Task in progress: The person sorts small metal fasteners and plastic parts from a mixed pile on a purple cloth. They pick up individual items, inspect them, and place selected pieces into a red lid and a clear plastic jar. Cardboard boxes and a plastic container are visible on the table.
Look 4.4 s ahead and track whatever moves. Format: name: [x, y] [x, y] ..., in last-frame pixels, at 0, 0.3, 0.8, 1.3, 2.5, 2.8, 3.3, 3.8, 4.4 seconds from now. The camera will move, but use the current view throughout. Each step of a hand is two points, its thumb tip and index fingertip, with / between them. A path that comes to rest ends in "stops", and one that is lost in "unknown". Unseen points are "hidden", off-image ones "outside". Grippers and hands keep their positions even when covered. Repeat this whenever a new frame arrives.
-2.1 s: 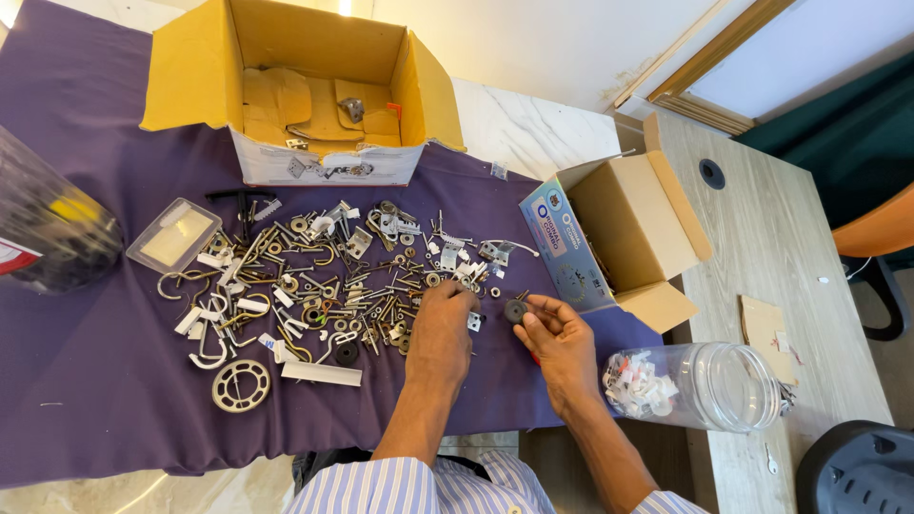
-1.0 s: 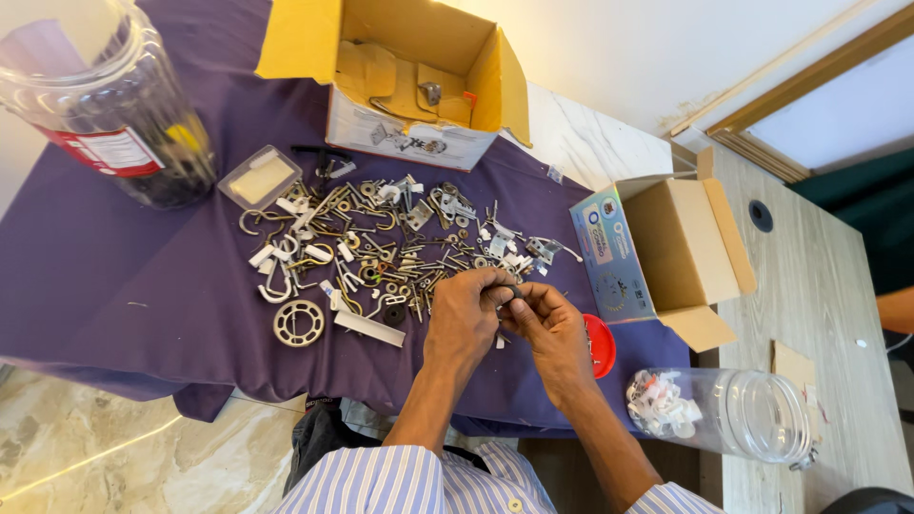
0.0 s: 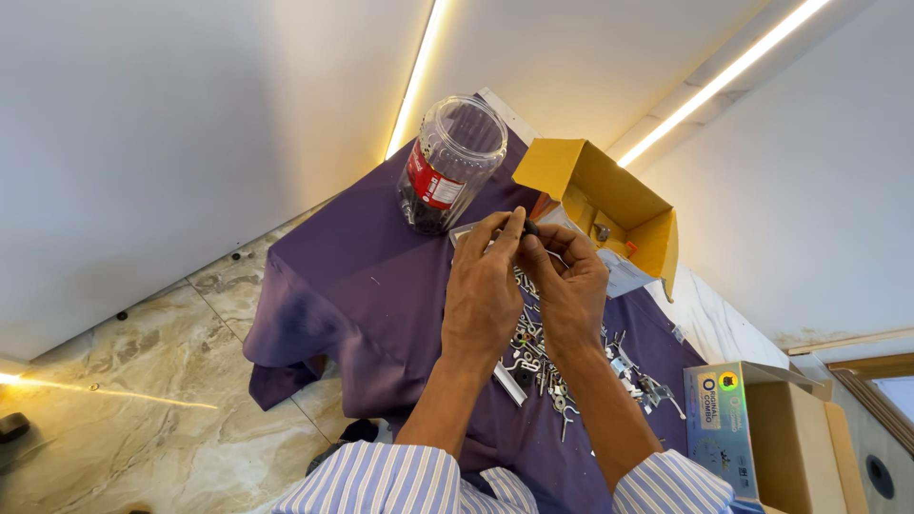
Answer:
black round rubber washer: [530, 227] [492, 181] [480, 156] hidden hidden hidden hidden hidden hidden
left hand: [512, 257]/[518, 209] [493, 227]/[503, 165] [487, 196]/[492, 138] [489, 180]/[483, 116] [494, 278]/[496, 226] [492, 320]/[503, 274] [501, 347]/[508, 314] [501, 356]/[508, 317] [574, 406]/[588, 359]
right hand: [532, 240]/[533, 230] [508, 200]/[508, 190] [495, 173]/[496, 165] [491, 156]/[489, 144] [511, 273]/[508, 259] [534, 317]/[535, 306] [531, 315]/[534, 302] [527, 321]/[532, 320] [588, 377]/[583, 369]

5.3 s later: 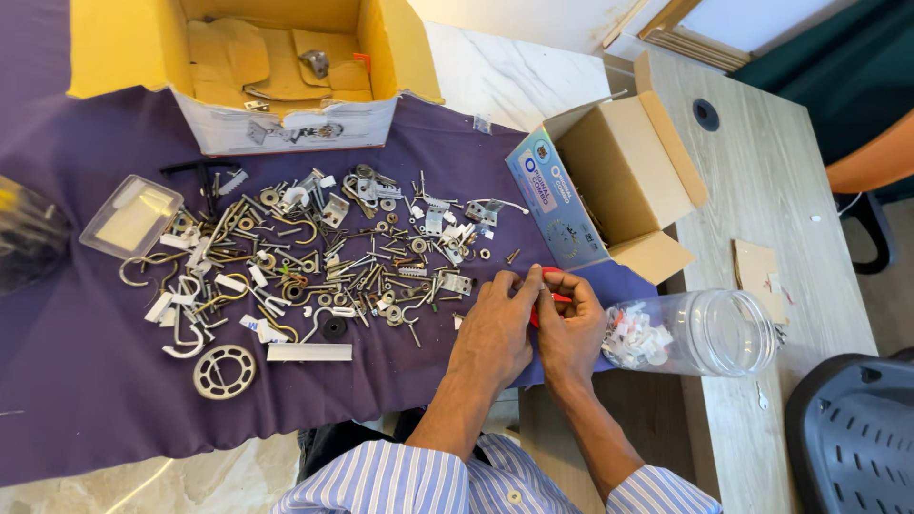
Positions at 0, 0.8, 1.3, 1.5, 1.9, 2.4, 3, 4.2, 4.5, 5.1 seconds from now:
left hand: [524, 334]/[537, 267] [498, 338]/[508, 271] [415, 308]/[406, 255] [404, 297]/[391, 252] [399, 300]/[389, 254] [412, 297]/[416, 254] [479, 326]/[486, 267] [495, 316]/[497, 257] [468, 310]/[462, 251] [451, 295]/[432, 248]
right hand: [541, 283]/[544, 277] [527, 298]/[551, 275] [447, 278]/[454, 261] [422, 274]/[429, 257] [408, 270]/[419, 258] [427, 269]/[430, 261] [495, 276]/[496, 271] [538, 290]/[548, 283] [509, 280]/[521, 268] [470, 271]/[469, 248]

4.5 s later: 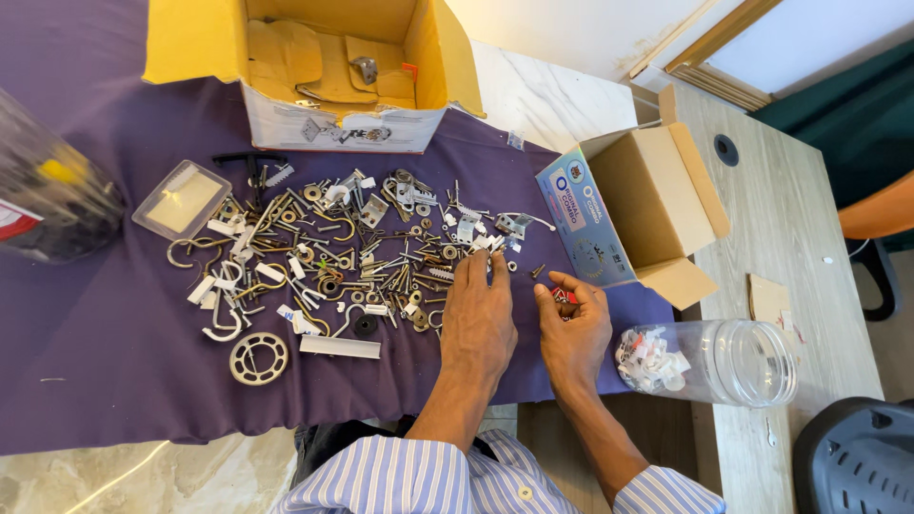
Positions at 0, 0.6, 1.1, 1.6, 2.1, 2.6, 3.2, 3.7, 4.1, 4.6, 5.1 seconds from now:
left hand: [496, 314]/[494, 255] [479, 298]/[464, 251] [475, 301]/[460, 251] [479, 308]/[460, 247] [482, 305]/[468, 245] [479, 313]/[458, 248] [477, 317]/[456, 247] [478, 317]/[461, 243] [477, 317]/[469, 246] [474, 279]/[474, 250] [475, 309]/[473, 252]
right hand: [538, 287]/[550, 276] [500, 275]/[500, 254] [486, 269]/[496, 245] [485, 273]/[504, 246] [492, 267]/[508, 245] [502, 265]/[519, 257] [507, 267]/[512, 228] [495, 261]/[498, 240] [490, 263]/[491, 250] [488, 264]/[489, 258] [495, 254]/[496, 245]

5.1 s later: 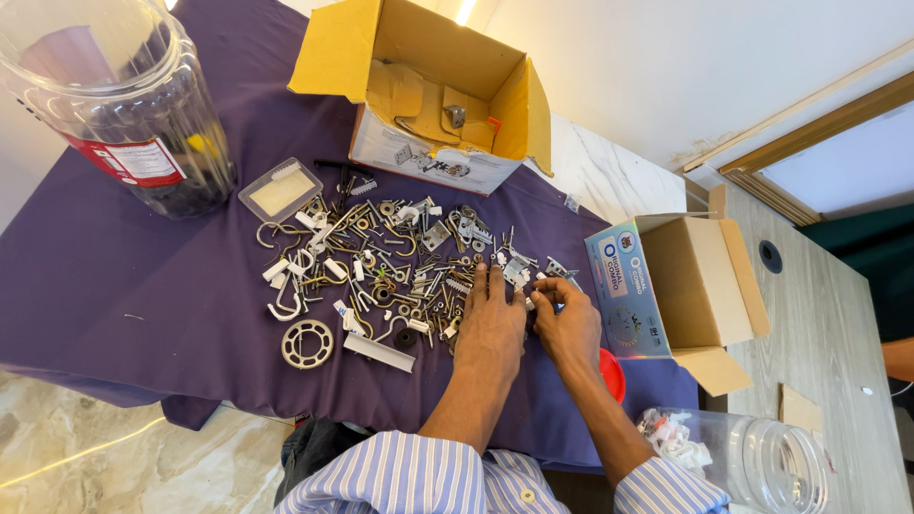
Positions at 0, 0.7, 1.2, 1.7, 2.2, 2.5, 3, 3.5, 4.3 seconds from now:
small white plastic clip: hidden hidden hidden hidden hidden [523, 311] [555, 313] [627, 352] [824, 444]
left hand: [508, 342]/[515, 288] [558, 360]/[563, 298] [573, 389]/[604, 331] [532, 349]/[542, 300] [517, 328]/[515, 301] [511, 336]/[513, 312] [557, 312]/[551, 303] [622, 344]/[625, 341] [814, 435]/[826, 428]
right hand: [536, 293]/[537, 285] [566, 316]/[564, 311] [608, 359]/[613, 354] [588, 353]/[602, 341] [531, 323]/[539, 309] [524, 317]/[529, 308] [558, 326]/[561, 315] [625, 361]/[630, 353] [812, 455]/[834, 457]

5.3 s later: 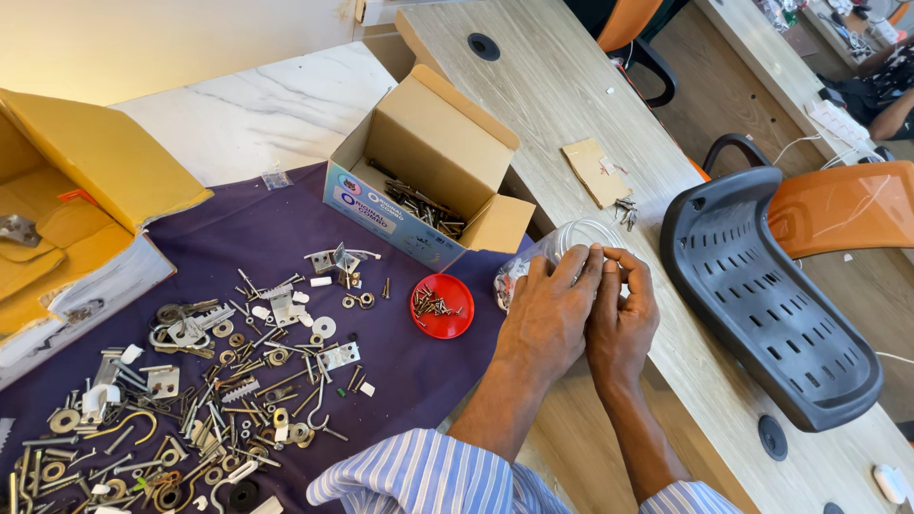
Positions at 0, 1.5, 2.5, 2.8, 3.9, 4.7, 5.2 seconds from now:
small metal screw: [333, 433] [333, 433] [333, 433] [274, 441] [421, 276] hidden hidden
left hand: [580, 313]/[595, 248] outside/[194, 472] outside/[196, 509] [257, 511]/[245, 495] [418, 355]/[396, 289] [445, 319]/[430, 238] [419, 360]/[405, 271]
right hand: [611, 264]/[604, 254] [352, 418]/[359, 402] [262, 492]/[273, 469] [266, 492]/[273, 467] [414, 310]/[420, 300] [436, 277]/[440, 238] [413, 314]/[413, 265]

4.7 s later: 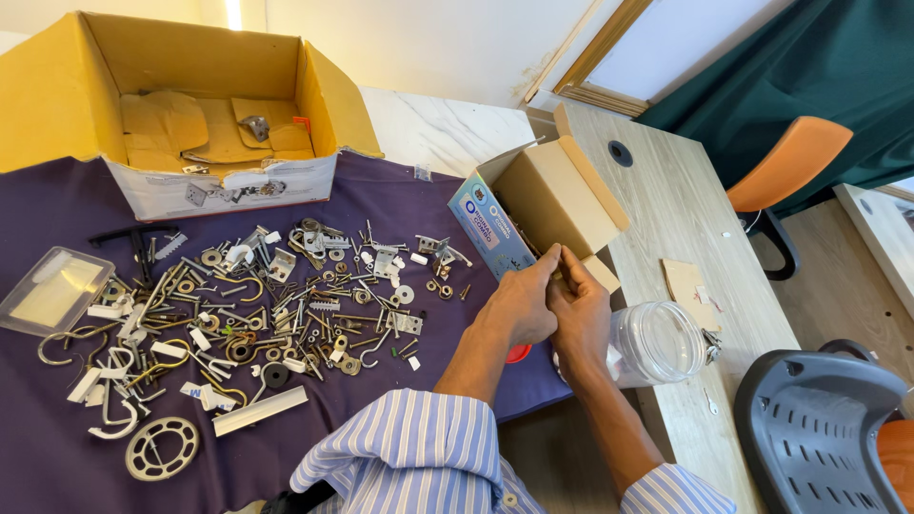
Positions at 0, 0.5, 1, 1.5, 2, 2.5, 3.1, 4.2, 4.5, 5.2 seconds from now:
long metal screw: hidden hidden hidden hidden hidden hidden hidden [471, 306] [509, 303] [568, 272]
left hand: [541, 314]/[552, 246] [510, 335]/[529, 258] [416, 330]/[420, 292] [328, 358]/[315, 305] [324, 361]/[305, 313] [330, 359]/[322, 321] [333, 355]/[326, 322] [466, 290]/[462, 271] [511, 291]/[502, 273] [560, 265]/[554, 247]
right hand: [548, 276]/[560, 249] [523, 294]/[538, 255] [431, 321]/[432, 300] [374, 329]/[378, 316] [362, 320]/[367, 306] [360, 322]/[369, 307] [383, 297]/[390, 297] [468, 342]/[514, 245] [500, 338]/[564, 249] [556, 285]/[585, 253]

